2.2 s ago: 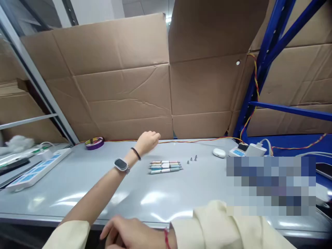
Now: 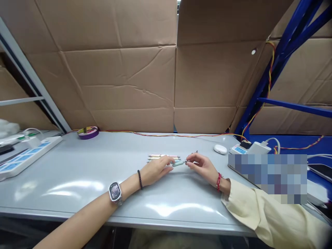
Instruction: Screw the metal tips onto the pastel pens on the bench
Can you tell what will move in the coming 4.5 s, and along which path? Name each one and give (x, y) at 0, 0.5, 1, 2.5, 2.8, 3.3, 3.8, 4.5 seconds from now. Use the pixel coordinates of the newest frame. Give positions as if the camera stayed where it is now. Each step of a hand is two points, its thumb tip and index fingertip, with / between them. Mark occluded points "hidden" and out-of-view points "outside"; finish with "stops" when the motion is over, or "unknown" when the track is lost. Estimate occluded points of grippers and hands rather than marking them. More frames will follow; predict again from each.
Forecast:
pastel green pen: (174, 165) (174, 170) (174, 171) (174, 174) (175, 175) (176, 169) (170, 159) (145, 160)
small metal pen tip: (186, 161) (185, 167) (185, 169) (185, 173) hidden hidden hidden (155, 174)
left hand: (171, 168)/(173, 165) (174, 174)/(171, 176) (174, 174)/(168, 178) (174, 177)/(168, 178) (174, 178)/(168, 179) (175, 173)/(170, 172) (161, 147)/(164, 153) (133, 138)/(134, 152)
right hand: (186, 163)/(187, 162) (187, 167)/(185, 167) (186, 169)/(187, 172) (185, 174)/(185, 175) (185, 174)/(188, 178) (185, 164)/(191, 178) (184, 168)/(184, 175) (188, 158)/(186, 168)

